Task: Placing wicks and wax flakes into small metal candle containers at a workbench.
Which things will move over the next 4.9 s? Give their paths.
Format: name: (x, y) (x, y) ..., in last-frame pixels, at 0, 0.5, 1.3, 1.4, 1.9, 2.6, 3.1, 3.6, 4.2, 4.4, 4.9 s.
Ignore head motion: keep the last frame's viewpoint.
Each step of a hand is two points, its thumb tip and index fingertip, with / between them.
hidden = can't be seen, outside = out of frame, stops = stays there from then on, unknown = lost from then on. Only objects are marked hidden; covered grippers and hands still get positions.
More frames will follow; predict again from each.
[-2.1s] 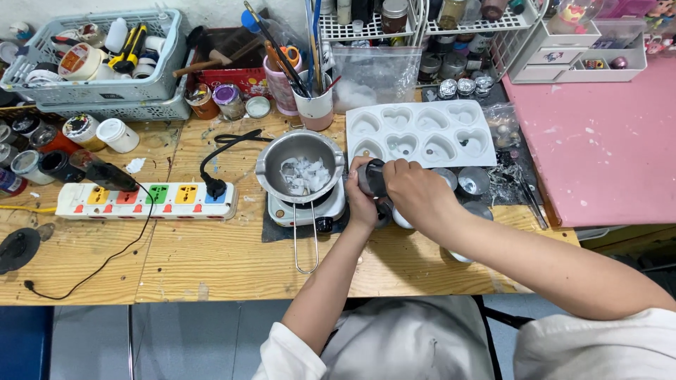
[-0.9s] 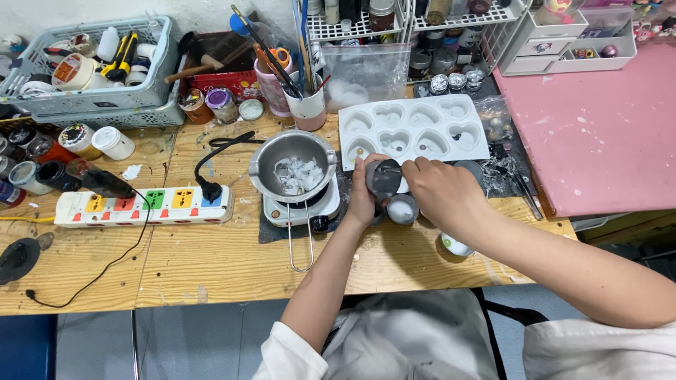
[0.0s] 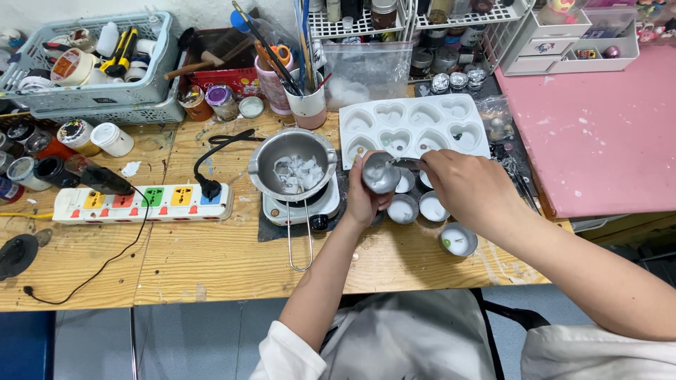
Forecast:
small metal candle tin: (380, 173) (382, 175) (379, 174) (379, 172) (382, 172) (380, 180) (383, 187) (388, 193) (395, 187) (394, 186) (378, 181)
metal spoon: (414, 164) (393, 177) (390, 171) (389, 171) (390, 171) hidden hidden hidden (437, 218) (433, 210) (358, 152)
left hand: (357, 157)/(386, 157) (360, 161)/(385, 156) (352, 158)/(385, 155) (350, 158)/(384, 152) (359, 162)/(386, 153) (359, 170)/(385, 163) (368, 163)/(392, 176) (379, 170)/(393, 190) (380, 168)/(398, 176) (376, 164)/(396, 173) (351, 160)/(384, 172)
right hand: (425, 169)/(430, 164) (420, 190)/(417, 183) (419, 187)/(417, 181) (419, 187)/(415, 178) (420, 187)/(416, 175) (410, 186)/(409, 184) (404, 192)/(404, 189) (408, 199)/(409, 194) (400, 199)/(405, 200) (395, 193)/(403, 209) (343, 149)/(363, 172)

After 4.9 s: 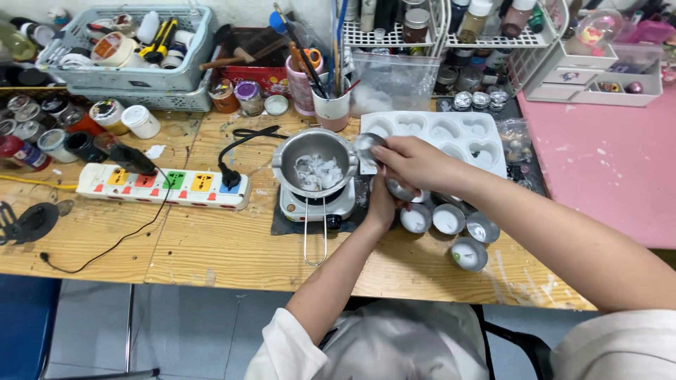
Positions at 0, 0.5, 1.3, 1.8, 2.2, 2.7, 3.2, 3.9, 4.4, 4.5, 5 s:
metal spoon: (389, 155) (351, 144) (374, 150) (379, 139) (378, 143) (382, 131) (431, 173) (412, 170) (405, 176) (407, 178) (422, 179)
left hand: (378, 163)/(408, 179) (397, 170)/(412, 176) (402, 176)/(410, 189) (402, 171)/(413, 184) (403, 171)/(414, 187) (386, 162)/(416, 174) (386, 171)/(408, 163) (381, 171)/(407, 160) (378, 169)/(405, 168) (380, 167)/(408, 172) (391, 171)/(416, 180)
right hand: (376, 151)/(391, 174) (326, 155)/(355, 138) (336, 167)/(364, 139) (322, 166)/(367, 138) (337, 169)/(339, 118) (384, 142)/(394, 129) (458, 187)/(457, 179) (435, 187)/(438, 186) (427, 188)/(433, 183) (429, 192)/(434, 188) (442, 190)/(442, 184)

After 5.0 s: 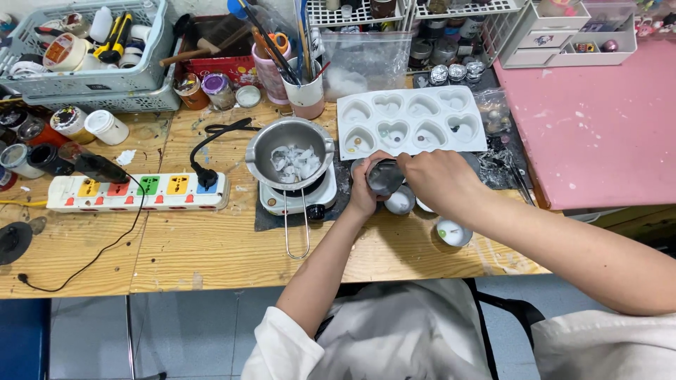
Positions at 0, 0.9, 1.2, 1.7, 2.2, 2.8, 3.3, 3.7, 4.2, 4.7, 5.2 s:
metal spoon: (395, 164) (391, 168) (401, 166) (414, 167) (420, 158) (390, 165) (391, 176) (389, 187) (396, 185) (441, 212) (436, 209)
left hand: (364, 158)/(391, 165) (366, 155)/(390, 164) (370, 159)/(395, 165) (374, 158)/(398, 160) (371, 156)/(399, 156) (364, 155)/(390, 162) (377, 158)/(404, 169) (385, 165)/(396, 189) (379, 160)/(399, 175) (387, 166)/(400, 170) (371, 169)/(393, 157)
right hand: (417, 173)/(416, 166) (418, 177)/(420, 173) (421, 174)/(419, 171) (412, 172)/(418, 173) (421, 167)/(432, 169) (415, 179)/(416, 173) (418, 185)/(415, 182) (413, 190)/(414, 186) (419, 194)/(415, 191) (402, 194)/(411, 212) (400, 179)/(402, 197)

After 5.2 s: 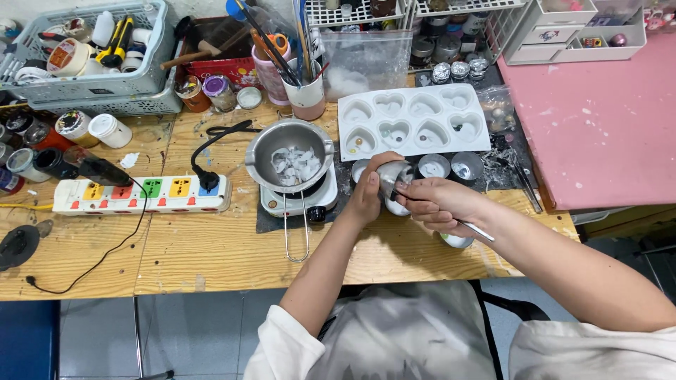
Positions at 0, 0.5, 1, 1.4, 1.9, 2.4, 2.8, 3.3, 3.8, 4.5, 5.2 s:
small metal candle tin: (393, 177) (378, 169) hidden hidden hidden hidden hidden (399, 175) (388, 175) (386, 174) (385, 183)
metal spoon: (440, 213) (416, 184) (324, 136) (348, 140) (354, 135) (351, 137) (350, 137) (333, 132) (337, 130) (393, 169) (392, 174)
left hand: (374, 173)/(397, 160) (355, 160)/(377, 148) (371, 163)/(397, 165) (374, 164)/(398, 167) (376, 162)/(400, 174) (378, 162)/(400, 171) (381, 164)/(401, 175) (375, 161)/(389, 154) (364, 152)/(399, 170) (364, 157)/(390, 155) (369, 160)/(395, 168)
right hand: (404, 183)/(406, 201) (382, 156)/(387, 179) (310, 165)/(334, 135) (304, 159)/(351, 141) (298, 147)/(343, 139) (312, 161)/(338, 126) (314, 161)/(337, 128) (335, 149)/(327, 132) (332, 149)/(339, 130) (420, 179)/(417, 170) (405, 185)/(407, 181)

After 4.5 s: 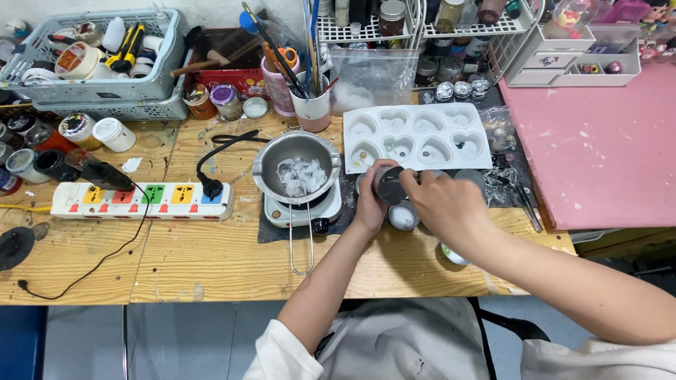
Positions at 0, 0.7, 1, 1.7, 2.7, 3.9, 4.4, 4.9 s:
small metal candle tin: (389, 185) (388, 194) (394, 201) (395, 211) (388, 182) hidden (388, 185) (387, 177)
metal spoon: (397, 179) (395, 185) hidden hidden (436, 211) (325, 140) (325, 138) (416, 154)
left hand: (367, 166)/(393, 166) (372, 170)/(397, 178) (388, 175)/(407, 191) (397, 189)/(401, 213) (365, 164)/(394, 167) (369, 164)/(384, 185) (358, 161)/(389, 171) (365, 162)/(387, 157)
right hand: (423, 190)/(421, 182) (408, 196)/(410, 192) (414, 204)/(416, 200) (421, 217)/(417, 207) (396, 187)/(404, 209) (310, 168)/(323, 126) (323, 158)/(315, 127) (417, 163)/(421, 159)

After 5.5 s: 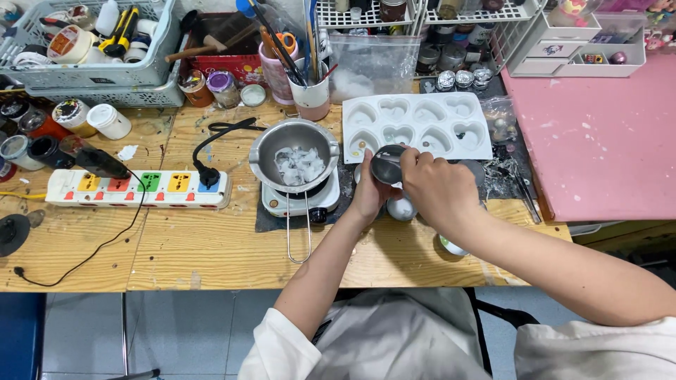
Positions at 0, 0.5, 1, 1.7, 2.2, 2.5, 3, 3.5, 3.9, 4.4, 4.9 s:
small metal candle tin: (388, 166) (388, 164) (379, 171) (384, 183) (401, 202) (401, 199) (402, 184) (401, 197) (404, 188) (412, 184) (393, 163)
metal spoon: (396, 158) (396, 157) (388, 165) (383, 182) (399, 190) (408, 195) (409, 179) (403, 195) (410, 191) (460, 210) (451, 193)
left hand: (368, 152)/(403, 152) (371, 163)/(389, 147) (359, 167)/(382, 151) (371, 161)/(399, 170) (399, 180)/(401, 205) (398, 174)/(416, 190) (387, 159)/(411, 176) (397, 171)/(403, 199) (400, 172)/(387, 196) (400, 167)/(413, 176) (370, 152)/(394, 151)
right hand: (417, 171)/(422, 163) (416, 172)/(421, 169) (401, 176)/(409, 180) (406, 196)/(409, 196) (423, 212)/(421, 206) (435, 208)/(435, 205) (430, 191)/(427, 184) (426, 208)/(425, 200) (435, 218)/(436, 197) (419, 192)/(428, 194) (416, 166)/(420, 186)

